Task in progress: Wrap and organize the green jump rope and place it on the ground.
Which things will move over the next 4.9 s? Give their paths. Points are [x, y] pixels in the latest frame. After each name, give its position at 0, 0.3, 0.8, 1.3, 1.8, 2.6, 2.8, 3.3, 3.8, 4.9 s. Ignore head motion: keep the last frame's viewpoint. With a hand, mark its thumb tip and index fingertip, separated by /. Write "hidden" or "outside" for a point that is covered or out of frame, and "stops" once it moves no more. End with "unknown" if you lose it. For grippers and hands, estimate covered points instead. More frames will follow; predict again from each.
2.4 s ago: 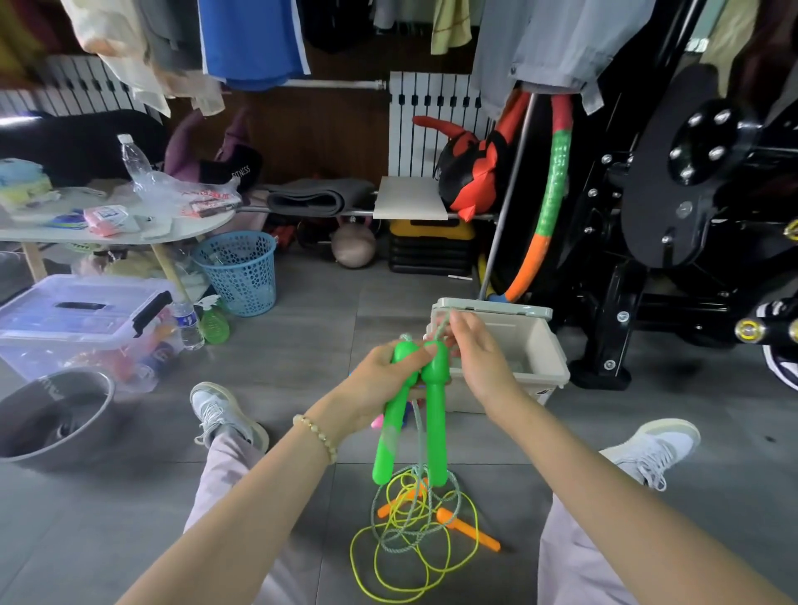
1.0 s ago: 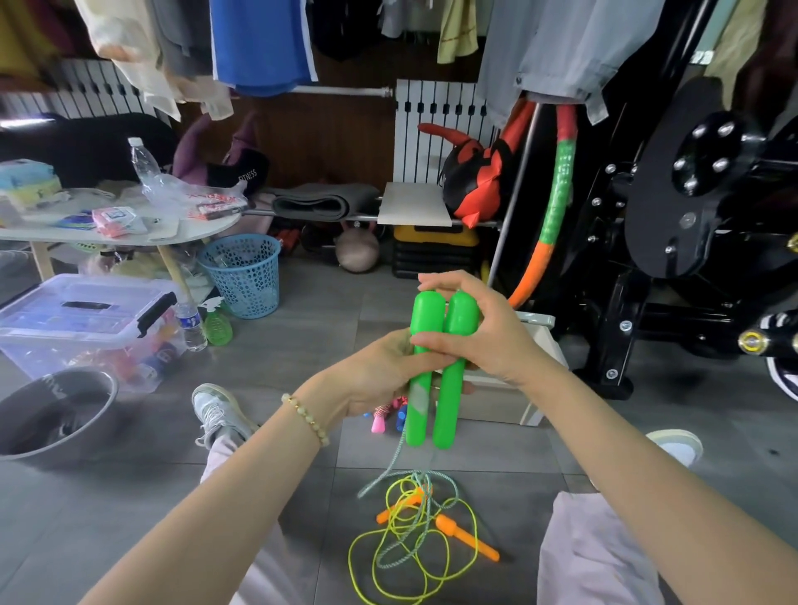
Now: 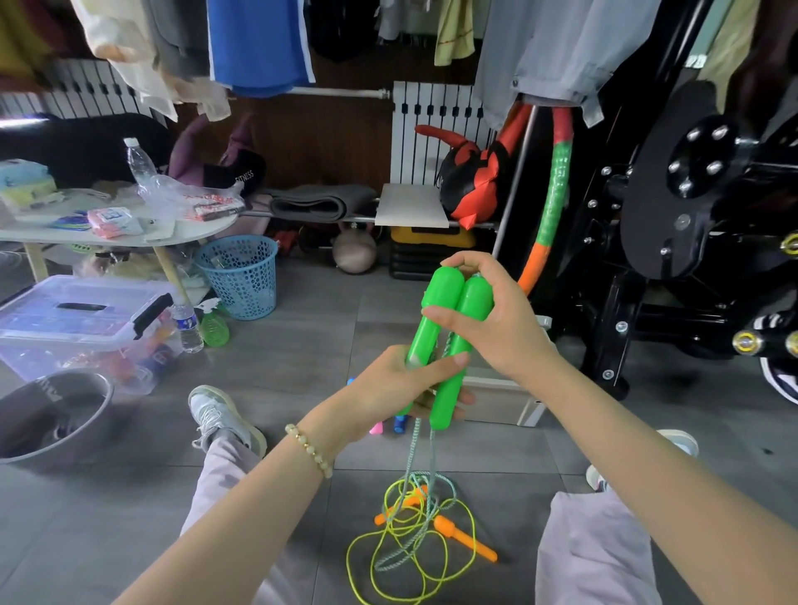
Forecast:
green jump rope: [448, 346] [447, 339] [438, 348] [439, 345] [439, 348] [401, 315] [381, 304] [409, 329] [425, 340] [417, 342]
left hand: [467, 359]/[464, 375] [465, 370]/[451, 368] [457, 375]/[454, 377] [452, 374]/[451, 382] [448, 383]/[448, 384] [414, 332]/[421, 336] [395, 318]/[400, 326] [414, 353]/[405, 370] [443, 352]/[393, 360] [414, 328]/[387, 374]
right hand: [423, 312]/[441, 268] [421, 303]/[446, 261] [414, 310]/[436, 271] [418, 312]/[439, 271] [424, 309]/[445, 271] [412, 352]/[415, 350] [424, 360]/[419, 353] [422, 330]/[438, 323] [433, 327]/[433, 331] [455, 329]/[406, 325]

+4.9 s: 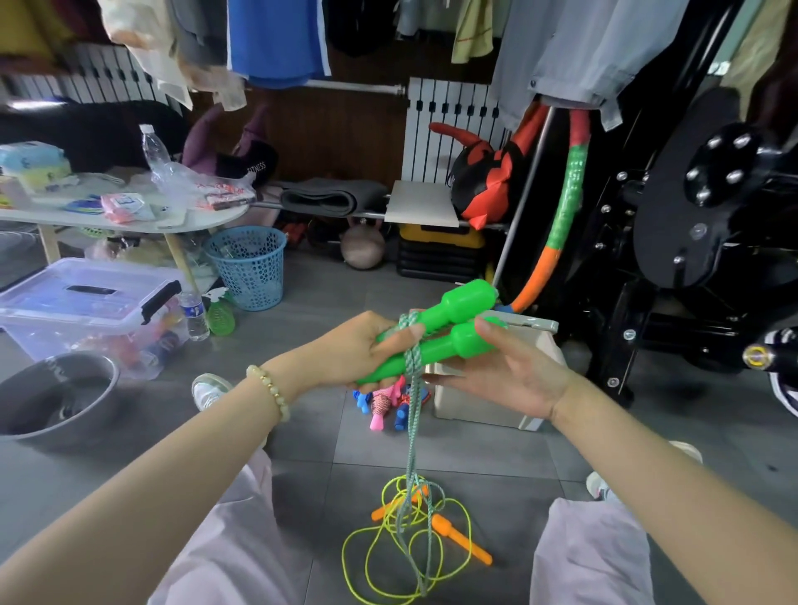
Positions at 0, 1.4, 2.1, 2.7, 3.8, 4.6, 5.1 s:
green jump rope: [424, 339] [401, 332] [431, 352] [445, 383] [430, 344] [415, 334] [408, 335]
left hand: [422, 325]/[392, 370] [406, 326]/[386, 342] [447, 368]/[420, 354] [458, 390]/[440, 382] [427, 335]/[442, 310] [413, 326]/[401, 329] [413, 330]/[406, 332]
right hand: [464, 328]/[413, 322] [457, 387]/[449, 364] [429, 344]/[449, 337] [438, 360]/[461, 358] [503, 305]/[432, 322] [416, 362]/[410, 359] [428, 329]/[439, 329]

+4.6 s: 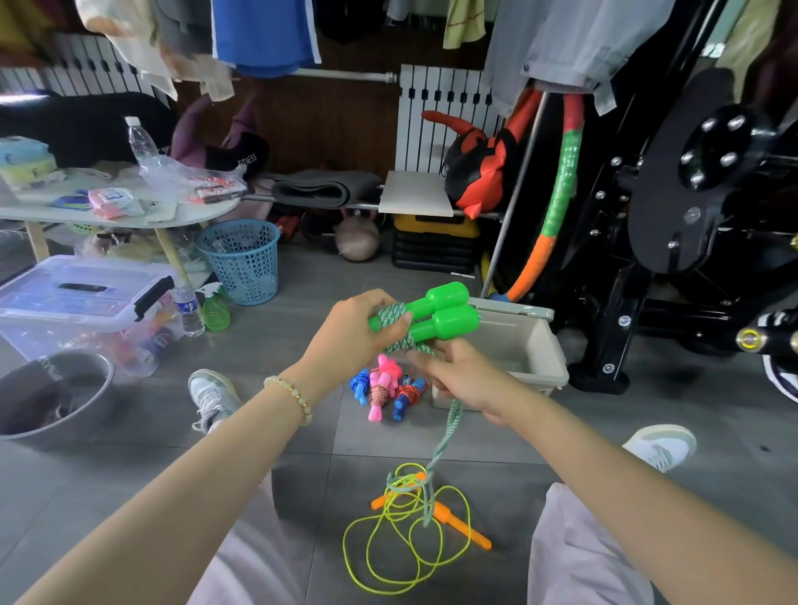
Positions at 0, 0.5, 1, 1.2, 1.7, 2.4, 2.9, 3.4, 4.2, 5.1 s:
green jump rope: [409, 323] [402, 325] [412, 341] [410, 347] [420, 360] [420, 356] [406, 344] [393, 327] [395, 322] [419, 370]
left hand: [407, 315]/[396, 319] [407, 319]/[400, 321] [438, 365]/[413, 337] [425, 371]/[410, 339] [432, 379]/[416, 351] [432, 349]/[419, 345] [410, 333]/[417, 321] [391, 317]/[388, 314] [405, 322]/[395, 314] [442, 387]/[417, 361]
right hand: [411, 352]/[404, 348] [422, 318]/[433, 317] [415, 327]/[426, 328] [428, 352]/[419, 344] [439, 358]/[435, 350] [425, 325]/[424, 328] [454, 329]/[403, 334] [411, 348]/[411, 362] [413, 331]/[426, 329] [420, 361]/[444, 356]

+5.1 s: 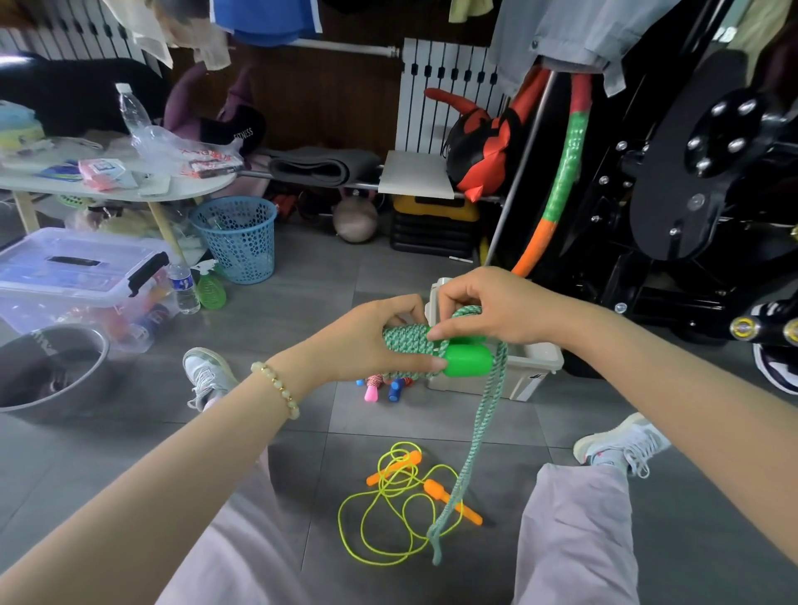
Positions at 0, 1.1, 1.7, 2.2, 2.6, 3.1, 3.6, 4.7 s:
green jump rope: [421, 347] [411, 349] [400, 336] [392, 345] [406, 345] [411, 356] [415, 372] [397, 331]
left hand: [445, 364]/[420, 338] [425, 341]/[435, 302] [408, 317]/[398, 322] [403, 325]/[394, 331] [435, 369]/[416, 341] [441, 363]/[433, 342] [429, 392]/[426, 362] [406, 323]/[391, 313]
right hand: [423, 337]/[447, 333] [439, 317]/[415, 326] [380, 388]/[375, 361] [408, 355]/[418, 354] [410, 331]/[440, 335] [409, 340]/[429, 326] [408, 359]/[416, 349] [402, 326]/[399, 374]

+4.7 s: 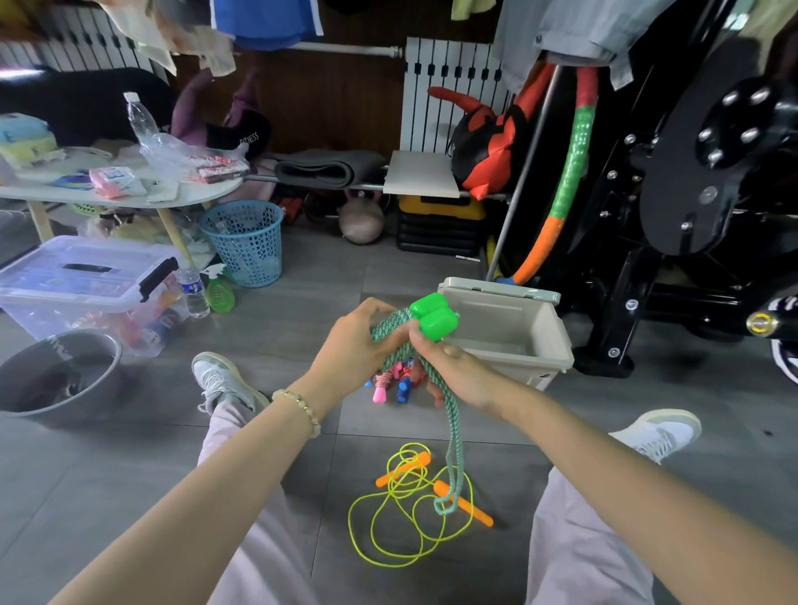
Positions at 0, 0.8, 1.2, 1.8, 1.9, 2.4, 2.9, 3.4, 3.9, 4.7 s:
green jump rope: [401, 333] [391, 311] [408, 344] [423, 375] [423, 374] [408, 375] [404, 342] [401, 345] [404, 344] [408, 351]
left hand: [411, 324]/[396, 315] [387, 294]/[380, 301] [405, 305]/[412, 335] [439, 371]/[438, 352] [438, 373]/[434, 346] [419, 359]/[432, 325] [403, 324]/[381, 326] [386, 312]/[388, 346] [392, 318]/[390, 329] [402, 327]/[404, 330]
right hand: [406, 328]/[404, 376] [407, 360]/[422, 384] [416, 319]/[430, 326] [403, 334]/[451, 337] [405, 332]/[434, 331] [441, 329]/[406, 348] [394, 373]/[396, 379] [407, 349]/[417, 352] [423, 350]/[430, 351] [413, 320]/[421, 325]

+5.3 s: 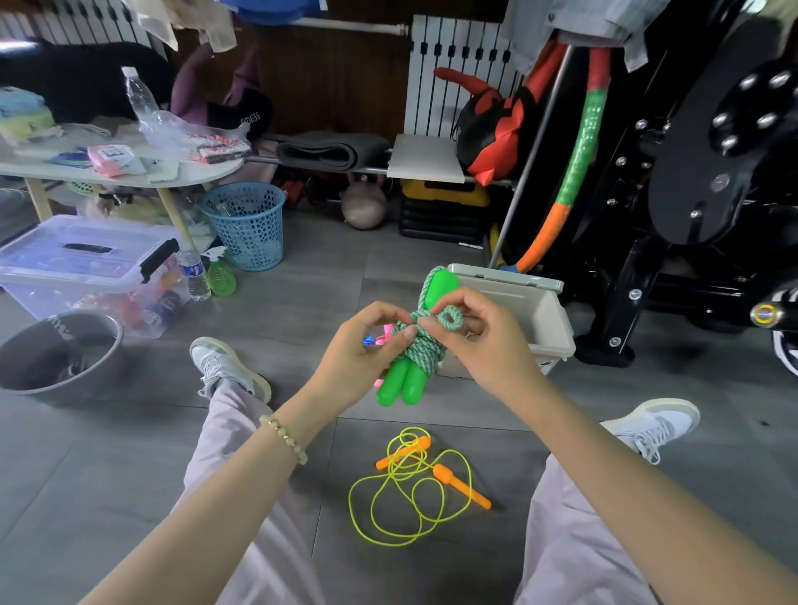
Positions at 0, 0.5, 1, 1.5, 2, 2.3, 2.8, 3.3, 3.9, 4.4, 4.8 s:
green jump rope: [420, 339] [426, 338] [420, 349] [414, 356] [413, 354] [413, 372] [413, 368] [394, 350] [380, 336] [399, 336] [405, 349]
left hand: [411, 326]/[411, 323] [417, 329]/[415, 328] [416, 342]/[413, 344] [414, 342]/[409, 348] [417, 352]/[418, 335] [419, 363]/[418, 355] [412, 350]/[414, 358] [395, 325]/[410, 339] [379, 301]/[390, 328] [390, 308]/[393, 316] [407, 333]/[408, 331]
right hand: [413, 320]/[431, 313] [439, 296]/[443, 279] [426, 329]/[421, 318] [417, 350]/[417, 339] [424, 343]/[420, 338] [424, 357]/[416, 358] [420, 354]/[416, 350] [411, 346]/[416, 334] [403, 351]/[403, 357] [434, 326]/[439, 325] [406, 347]/[406, 347]

